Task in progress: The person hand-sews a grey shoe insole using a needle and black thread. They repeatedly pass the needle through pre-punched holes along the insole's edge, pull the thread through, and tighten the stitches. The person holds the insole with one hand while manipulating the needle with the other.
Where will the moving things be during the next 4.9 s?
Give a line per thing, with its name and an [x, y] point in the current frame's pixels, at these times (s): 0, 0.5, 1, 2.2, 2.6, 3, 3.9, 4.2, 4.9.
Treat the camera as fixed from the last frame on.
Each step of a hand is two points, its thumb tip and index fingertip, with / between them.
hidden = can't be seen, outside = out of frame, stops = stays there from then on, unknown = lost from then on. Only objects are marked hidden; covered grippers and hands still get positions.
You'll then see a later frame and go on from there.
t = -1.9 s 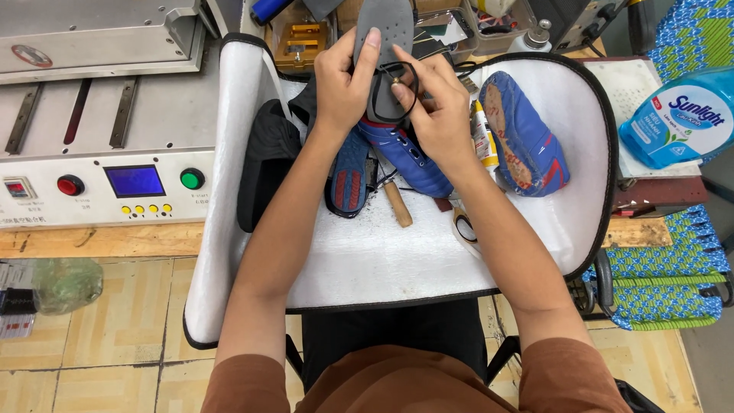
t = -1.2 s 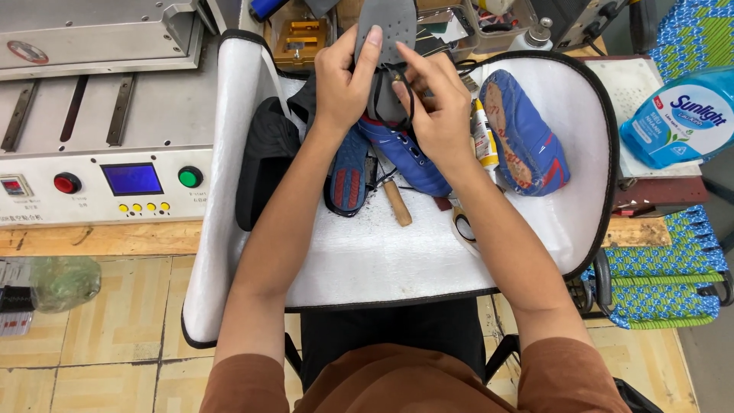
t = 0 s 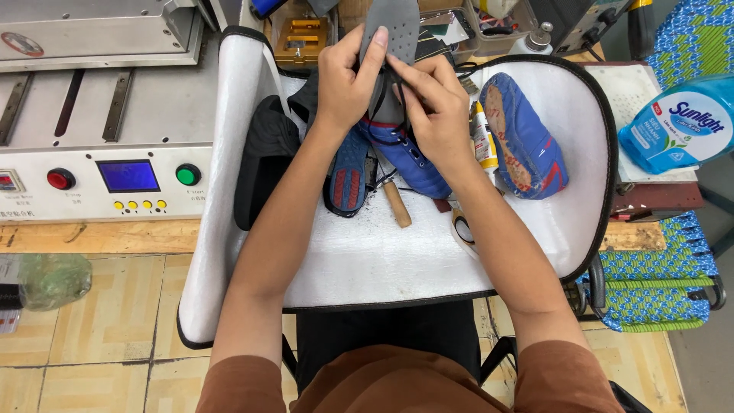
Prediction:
grey perforated insole: [390, 50] [389, 50] [379, 58] [357, 80] [359, 81] [362, 85] stops
sewing needle tool: [398, 78] [402, 75] [471, 54] [390, 81] [391, 81] [392, 81] [394, 82] [396, 71] [399, 69]
black thread: [388, 73] [391, 68] [389, 111] [401, 160] [393, 168] [390, 166] [387, 167] [391, 163] [392, 160]
left hand: [382, 36]/[374, 64] [381, 34]/[376, 63] [360, 40]/[379, 7] [342, 31]/[340, 57] [349, 35]/[345, 60] [347, 30]/[350, 62] stops
right hand: [402, 83]/[393, 54] [406, 79]/[402, 47] [474, 57]/[522, 20] [396, 84]/[386, 59] [398, 82]/[387, 58] [400, 85]/[386, 59] [403, 83]/[388, 57] [401, 82]/[394, 47] [407, 77]/[400, 49]

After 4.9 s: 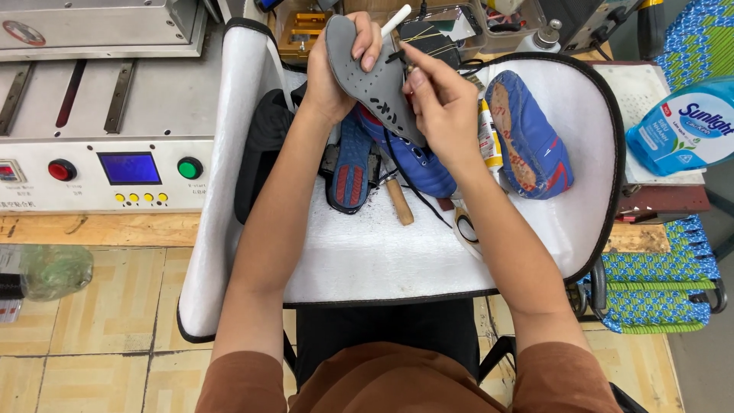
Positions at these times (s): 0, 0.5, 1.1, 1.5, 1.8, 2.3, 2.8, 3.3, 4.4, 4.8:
black thread: [397, 158] [382, 159] [385, 157] [386, 158] [379, 152] [379, 150] [378, 147] [393, 60] [394, 58] [417, 54]
right hand: [414, 74]/[407, 45] [405, 77]/[403, 38] [405, 80]/[394, 48] [413, 77]/[398, 46] [408, 78]/[409, 34] [405, 79]/[392, 51] [405, 78]/[405, 36] [420, 75]/[408, 44] [415, 71]/[416, 34] [405, 80]/[394, 57]

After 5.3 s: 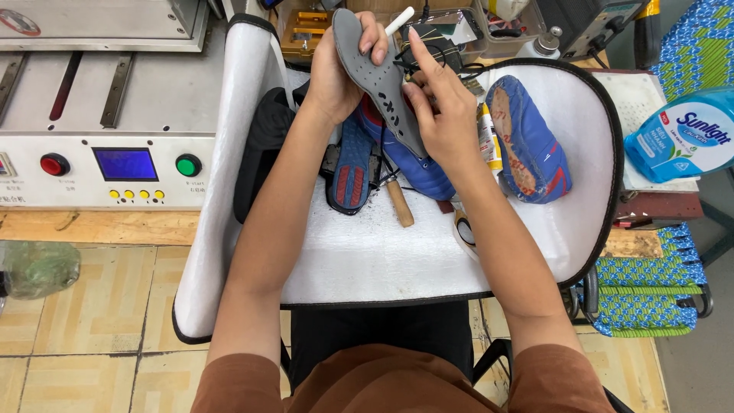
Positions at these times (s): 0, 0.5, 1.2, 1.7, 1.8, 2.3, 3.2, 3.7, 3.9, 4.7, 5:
sewing needle tool: [408, 72] [408, 76] [409, 70] [422, 66] [419, 66] [415, 69] [433, 61] [412, 70] [416, 72] [411, 73] [429, 61]
black thread: [406, 63] [433, 56] [416, 56] [409, 55] [408, 55] [408, 59] [414, 55] [408, 59] [410, 58] [408, 59] [412, 54]
right hand: [410, 81]/[417, 39] [414, 81]/[403, 55] [411, 80]/[409, 43] [425, 73]/[419, 44] [421, 75]/[421, 40] [421, 78]/[414, 49] [434, 69]/[434, 39] [414, 80]/[410, 46] [422, 77]/[414, 51] [419, 79]/[410, 52] [431, 69]/[429, 39]

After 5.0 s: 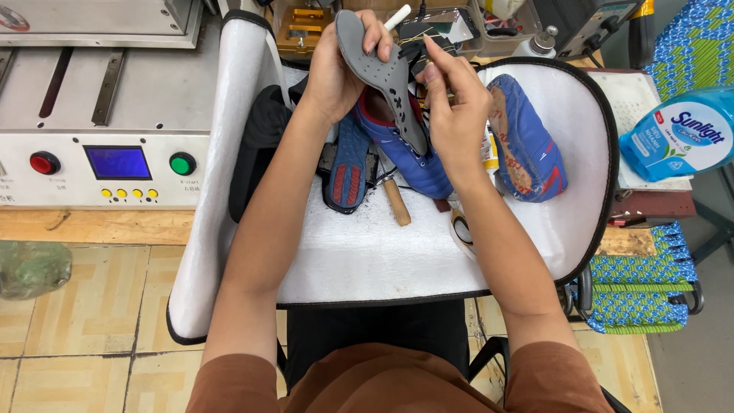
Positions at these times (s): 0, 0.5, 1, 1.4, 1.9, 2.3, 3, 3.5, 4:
grey perforated insole: [387, 78] [385, 77] [387, 78] [387, 78] [380, 78] [419, 58] [394, 49] stops
sewing needle tool: [428, 59] [409, 72] [418, 64] [410, 72] [492, 31] [464, 47] [395, 76] stops
black thread: [411, 52] [406, 55] [409, 50] [409, 54] [437, 90] [423, 69] [384, 60] stops
left hand: [358, 21]/[368, 54] [361, 21]/[371, 53] [362, 23]/[369, 53] [364, 23]/[370, 55] [354, 21]/[363, 54] [409, 48]/[404, 35] [386, 24]/[366, 40] stops
right hand: [430, 67]/[428, 36] [416, 77]/[406, 50] [419, 72]/[438, 26] [421, 76]/[408, 49] [482, 48]/[498, 11] [467, 56]/[481, 22] [403, 84]/[394, 52] stops

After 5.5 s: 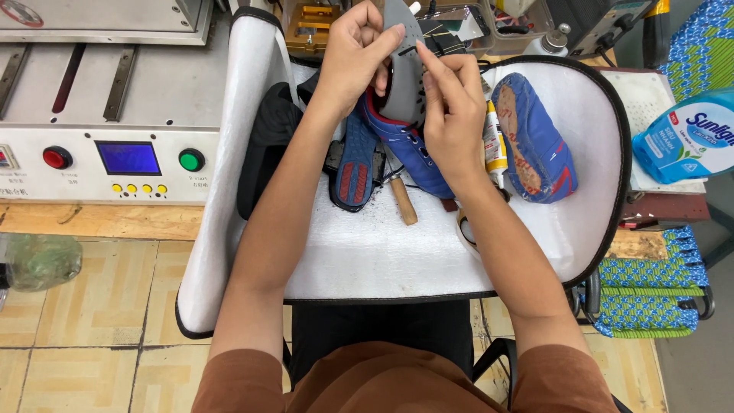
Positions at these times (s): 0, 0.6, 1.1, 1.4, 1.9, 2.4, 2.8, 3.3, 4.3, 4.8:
sewing needle tool: [425, 68] [409, 73] [432, 62] [410, 75] [445, 58] [410, 74] [438, 59] [417, 75] [431, 65] [412, 76]
black thread: [408, 49] [414, 51] [414, 49] [417, 50] [415, 49] [417, 50] [414, 50] [415, 55] [413, 50] [420, 59]
right hand: [430, 74]/[424, 44] [417, 81]/[406, 46] [434, 70]/[437, 32] [418, 81]/[405, 48] [445, 66]/[441, 34] [419, 81]/[407, 45] [441, 66]/[437, 32] [426, 76]/[412, 48] [434, 71]/[432, 37] [419, 80]/[408, 50]

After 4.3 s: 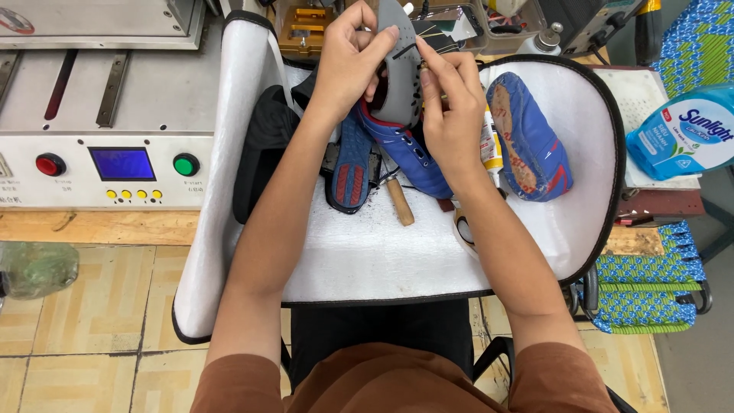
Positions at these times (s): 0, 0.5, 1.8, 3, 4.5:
sewing needle tool: [423, 64] [405, 76] [405, 74] [409, 74] [499, 37]
black thread: [405, 50] [413, 59] [415, 58] [426, 61] [456, 46]
right hand: [427, 71]/[423, 36] [412, 80]/[400, 51] [414, 81]/[401, 48] [415, 79]/[402, 53] [498, 48]/[517, 12]

